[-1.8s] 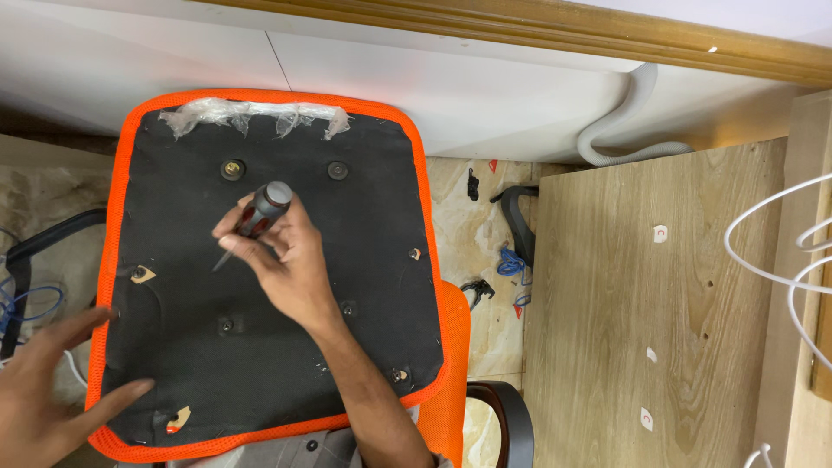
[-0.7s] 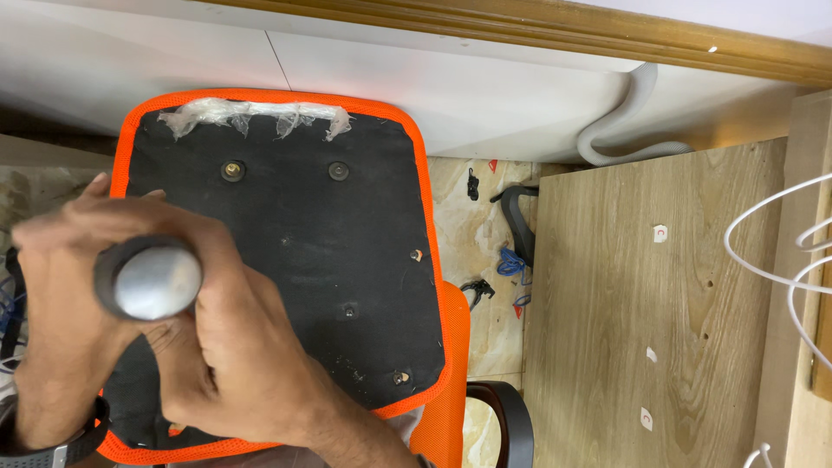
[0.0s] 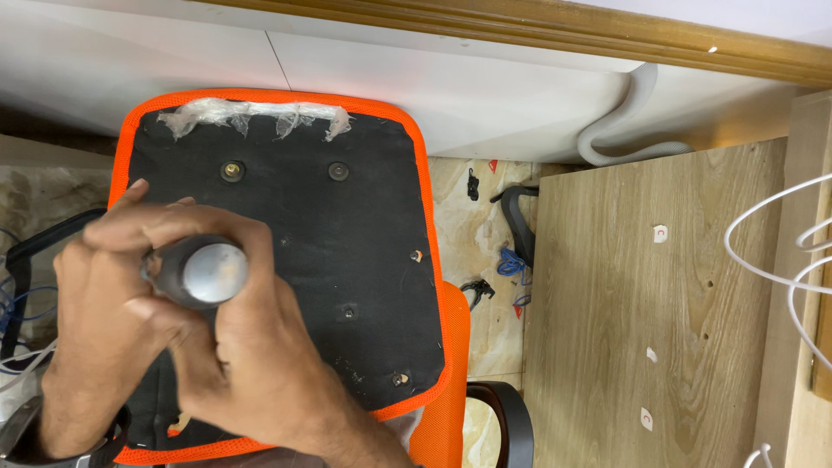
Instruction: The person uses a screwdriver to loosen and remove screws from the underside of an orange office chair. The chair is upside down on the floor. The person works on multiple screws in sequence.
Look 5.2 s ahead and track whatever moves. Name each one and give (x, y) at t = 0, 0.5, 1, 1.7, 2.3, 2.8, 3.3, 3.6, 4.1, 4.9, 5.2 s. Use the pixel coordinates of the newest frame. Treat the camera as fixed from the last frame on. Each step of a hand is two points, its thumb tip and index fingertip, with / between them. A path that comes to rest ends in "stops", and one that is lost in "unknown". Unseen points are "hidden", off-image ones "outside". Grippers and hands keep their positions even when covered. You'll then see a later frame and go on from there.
black and red screwdriver with a silver cap: (192, 272) (296, 213) (305, 210) (289, 207) (307, 213) (304, 213) (322, 215) (313, 212) (302, 209) stops
left hand: (199, 250)/(190, 234) (273, 241)/(270, 224) (290, 250)/(291, 222) (291, 248)/(283, 230) (293, 248)/(287, 215) stops
right hand: (121, 304)/(185, 237) (256, 220)/(279, 195) (280, 217)/(292, 192) (271, 224)/(279, 191) (269, 235)/(293, 201) (280, 231)/(291, 200) (286, 228)/(306, 197) (284, 224)/(301, 196) (276, 228)/(287, 196) stops

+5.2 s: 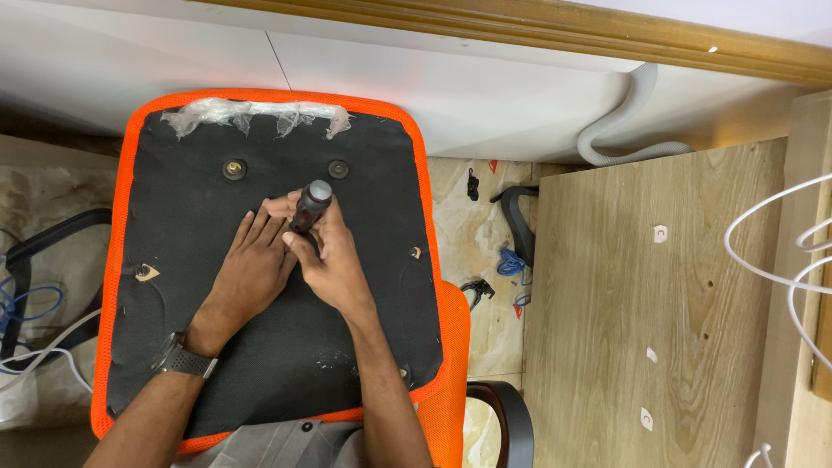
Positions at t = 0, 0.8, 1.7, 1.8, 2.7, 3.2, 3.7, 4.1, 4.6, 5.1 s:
black and red screwdriver with a silver cap: (308, 211) (322, 211) (335, 221) (341, 220) (334, 213) (331, 217) (338, 219) (338, 219) (333, 213) (331, 210)
left hand: (299, 249)/(293, 218) (300, 249)/(293, 210) (303, 249)/(297, 212) (310, 248)/(304, 210) (310, 262)/(297, 217) (309, 250)/(301, 214) (308, 245)/(302, 210) (308, 244)/(302, 209) stops
right hand: (281, 231)/(290, 200) (296, 229)/(311, 201) (309, 233)/(327, 203) (314, 228)/(334, 202) (313, 232)/(328, 203) (302, 230)/(317, 207) (304, 230)/(324, 201) (303, 226)/(325, 200) (304, 227)/(322, 197) (306, 223)/(318, 195)

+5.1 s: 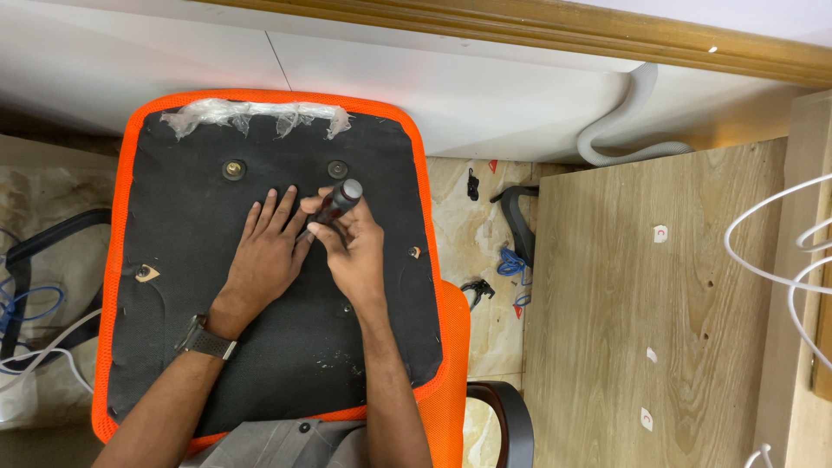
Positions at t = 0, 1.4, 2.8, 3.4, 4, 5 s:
black and red screwdriver with a silver cap: (333, 208) (331, 213) (319, 208) (332, 213) (313, 212) (317, 212)
left hand: (311, 237)/(305, 202) (316, 262)/(295, 208) (301, 244)/(295, 207) stops
right hand: (308, 221)/(320, 193) (310, 228)/(325, 195) (295, 228)/(309, 193) (298, 226)/(319, 199) (287, 228)/(304, 202) (293, 226)/(310, 197)

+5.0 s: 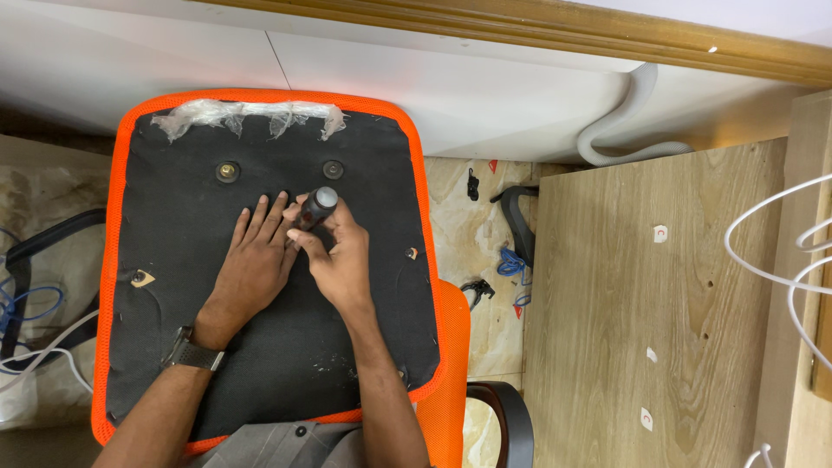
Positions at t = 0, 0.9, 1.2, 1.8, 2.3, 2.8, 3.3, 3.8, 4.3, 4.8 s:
black and red screwdriver with a silver cap: (312, 213) (318, 210) (328, 214) (331, 215) (326, 214) (320, 213) (334, 222) (324, 214) (341, 222) (325, 216)
right hand: (288, 228)/(305, 198) (290, 229)/(306, 194) (292, 229)/(313, 199) (294, 224)/(320, 202) (295, 231)/(313, 198) (292, 224)/(311, 204) (296, 228)/(317, 204) (295, 231)/(307, 201) (305, 227)/(333, 203) (296, 229)/(313, 201)

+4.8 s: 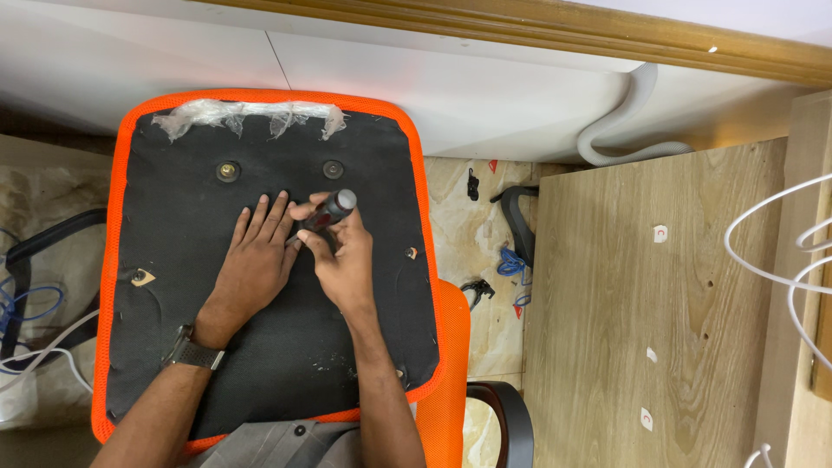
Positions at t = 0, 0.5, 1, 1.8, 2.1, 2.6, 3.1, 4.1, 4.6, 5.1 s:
black and red screwdriver with a silver cap: (325, 216) (336, 224) (334, 217) (338, 218) (342, 218) (345, 213) (346, 214) (387, 213) (469, 216) (462, 227)
left hand: (299, 243)/(291, 207) (299, 245)/(292, 206) (297, 244)/(292, 205) (298, 244)/(292, 206) (297, 245)/(292, 206) (298, 244)/(292, 205) (297, 244)/(291, 205) (290, 235)/(284, 201) (250, 202)/(229, 165) (245, 200)/(226, 164)
right hand: (296, 229)/(313, 201) (296, 230)/(318, 205) (304, 226)/(326, 203) (299, 224)/(328, 202) (304, 224)/(332, 203) (316, 226)/(343, 194) (319, 227)/(343, 202) (358, 211)/(379, 204) (439, 210)/(476, 198) (439, 224)/(466, 206)

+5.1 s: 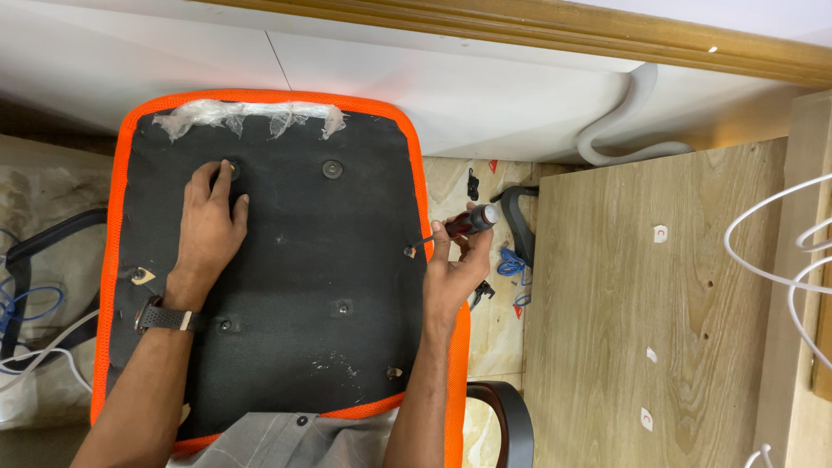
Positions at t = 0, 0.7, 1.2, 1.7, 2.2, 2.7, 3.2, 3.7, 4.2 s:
black and red screwdriver with a silver cap: (462, 226) (318, 206) (295, 199) (285, 190) (311, 206) (342, 223) (351, 231) stops
left hand: (245, 200)/(226, 163) (239, 199)/(224, 170) (281, 244)/(281, 226) (289, 237)/(283, 214) (293, 239)/(291, 203) (294, 245)/(301, 210) (294, 246)/(302, 210) (293, 245)/(300, 208) (293, 244)/(294, 206)
right hand: (439, 224)/(466, 205) (292, 216)/(315, 184) (267, 217)/(281, 182) (263, 212)/(275, 182) (290, 220)/(304, 194) (317, 233)/(336, 207) (324, 235)/(347, 215) (324, 235)/(351, 209) (325, 243)/(352, 212)

